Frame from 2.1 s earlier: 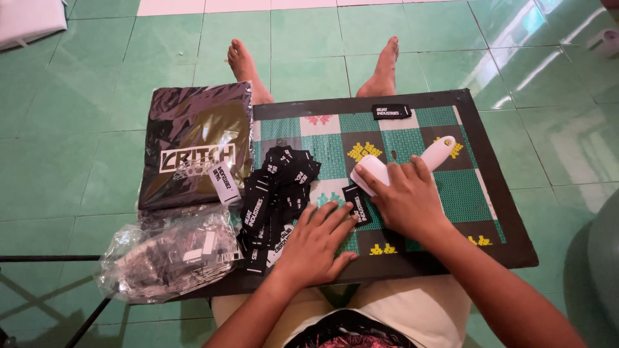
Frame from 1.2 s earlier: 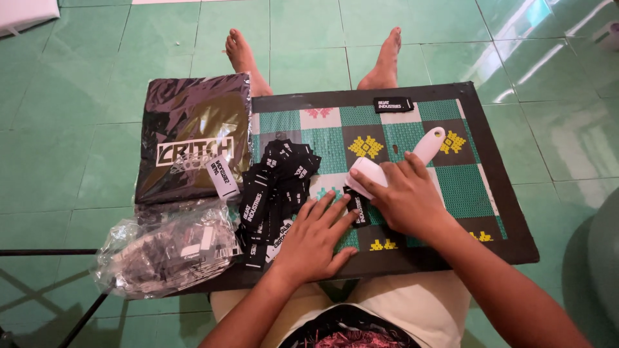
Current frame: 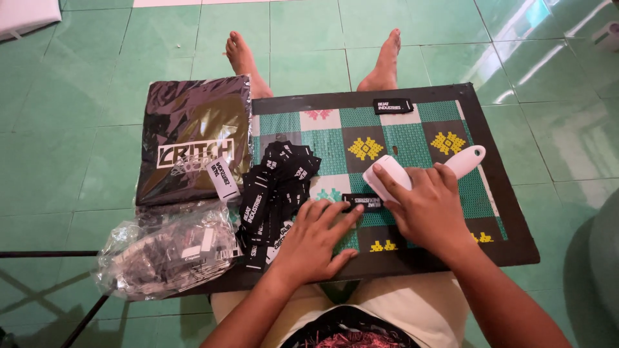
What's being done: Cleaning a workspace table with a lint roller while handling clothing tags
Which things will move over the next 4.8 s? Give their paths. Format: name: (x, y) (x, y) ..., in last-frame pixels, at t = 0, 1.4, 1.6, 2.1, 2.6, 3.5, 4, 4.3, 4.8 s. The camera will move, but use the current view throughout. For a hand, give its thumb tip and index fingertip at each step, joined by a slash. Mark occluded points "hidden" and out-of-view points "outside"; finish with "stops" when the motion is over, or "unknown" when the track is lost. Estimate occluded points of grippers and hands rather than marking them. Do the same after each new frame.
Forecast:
white lint roller: (416, 191) (402, 195) (407, 191) (417, 184) (421, 179) (412, 184) (410, 193) (395, 196) (404, 191)
black clothing tag with white lettering: (362, 202) (358, 198) (359, 197) (361, 195) (362, 195) (362, 195) (358, 197) (349, 202) (358, 197)
right hand: (386, 202)/(376, 169) (375, 205)/(364, 176) (380, 202)/(369, 170) (388, 195)/(380, 165) (391, 187)/(378, 157) (384, 193)/(374, 163) (380, 204)/(368, 175) (366, 209)/(354, 180) (377, 202)/(365, 173)

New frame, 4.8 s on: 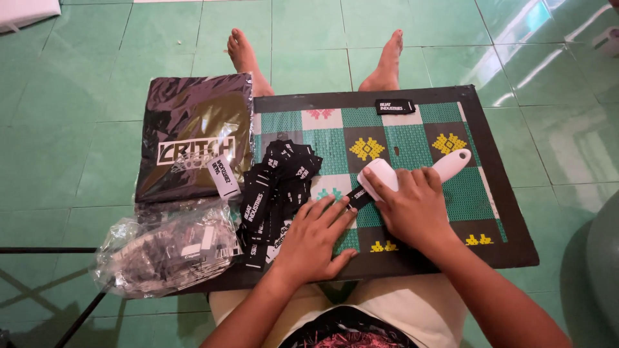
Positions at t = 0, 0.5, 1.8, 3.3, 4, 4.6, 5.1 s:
white lint roller: (406, 192) (425, 184) (433, 174) (401, 194) (413, 184) (404, 192) (398, 194)
right hand: (378, 203)/(367, 174) (396, 189)/(388, 158) (406, 181)/(396, 154) (374, 207)/(358, 181) (385, 194)/(372, 168) (374, 201)/(359, 176) (371, 203)/(359, 176)

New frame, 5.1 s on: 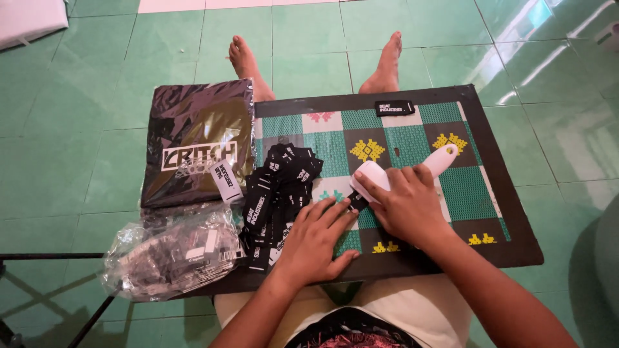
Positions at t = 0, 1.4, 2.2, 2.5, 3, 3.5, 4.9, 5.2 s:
right hand: (372, 204)/(359, 178) (360, 197)/(351, 167) (373, 189)/(365, 159) (363, 201)/(348, 175) (368, 196)/(354, 168) (370, 193)/(360, 162) (365, 198)/(352, 172) (374, 192)/(366, 162)

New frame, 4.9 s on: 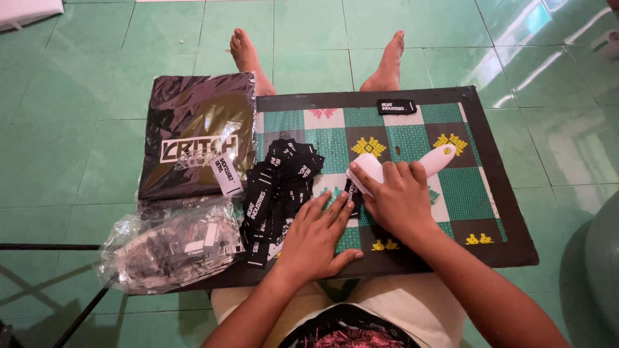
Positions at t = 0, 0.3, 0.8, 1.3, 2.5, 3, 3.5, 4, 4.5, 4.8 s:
white lint roller: (396, 189) (405, 188) (425, 196) (422, 195) (405, 189) (396, 196) (403, 190) (410, 183) (395, 177) (407, 175)
left hand: (365, 257)/(352, 204) (364, 256)/(352, 204) (336, 221)/(348, 208) (353, 222)/(359, 198) (354, 243)/(359, 206) stops
right hand: (366, 196)/(354, 169) (375, 190)/(368, 160) (397, 193)/(395, 160) (392, 194)/(388, 162) (374, 187)/(369, 158) (368, 195)/(362, 167) (374, 191)/(367, 161) (382, 182)/(376, 155) (369, 182)/(356, 155) (379, 173)/(372, 146)

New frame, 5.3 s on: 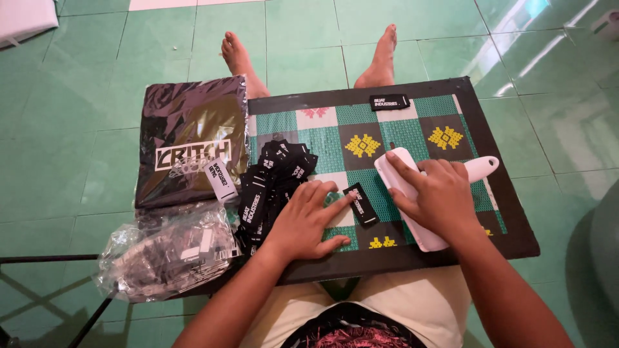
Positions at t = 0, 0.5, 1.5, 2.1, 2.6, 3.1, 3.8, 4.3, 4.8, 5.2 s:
white lint roller: (424, 194) (423, 195) (385, 188) (399, 178) (417, 168) (392, 185) (404, 186) (419, 183) (389, 198) (400, 192)
black clothing tag with white lettering: (361, 205) (357, 194) (346, 193) (354, 189) (356, 188) (351, 191) (356, 187) (356, 188) (348, 192) (354, 189)
right hand: (393, 187)/(390, 158) (392, 191)/(390, 161) (357, 195)/(341, 167) (372, 186)/(359, 157) (389, 171)/(377, 143) (362, 188)/(350, 161) (374, 184)/(368, 154) (390, 179)/(387, 149) (359, 195)/(352, 165) (370, 192)/(363, 162)

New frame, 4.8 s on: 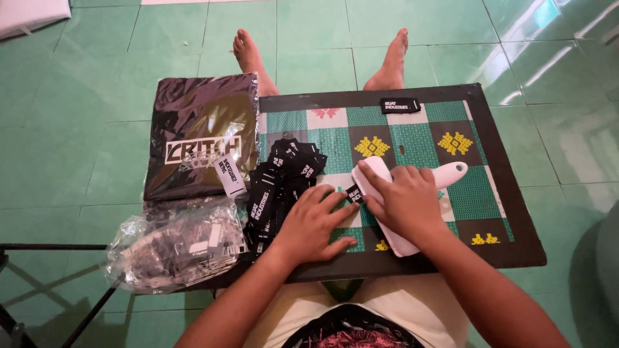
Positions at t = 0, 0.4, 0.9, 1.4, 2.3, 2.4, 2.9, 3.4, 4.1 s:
white lint roller: (398, 201) (408, 196) (421, 193) (413, 187) (421, 176) (429, 174) (402, 199) (416, 196) (428, 195)
right hand: (367, 197)/(361, 167) (379, 195)/(373, 165) (389, 189)/(385, 159) (383, 184)/(377, 158) (394, 175)/(386, 148) (401, 173)/(394, 147) (372, 194)/(367, 163) (388, 187)/(384, 158) (400, 184)/(399, 156)

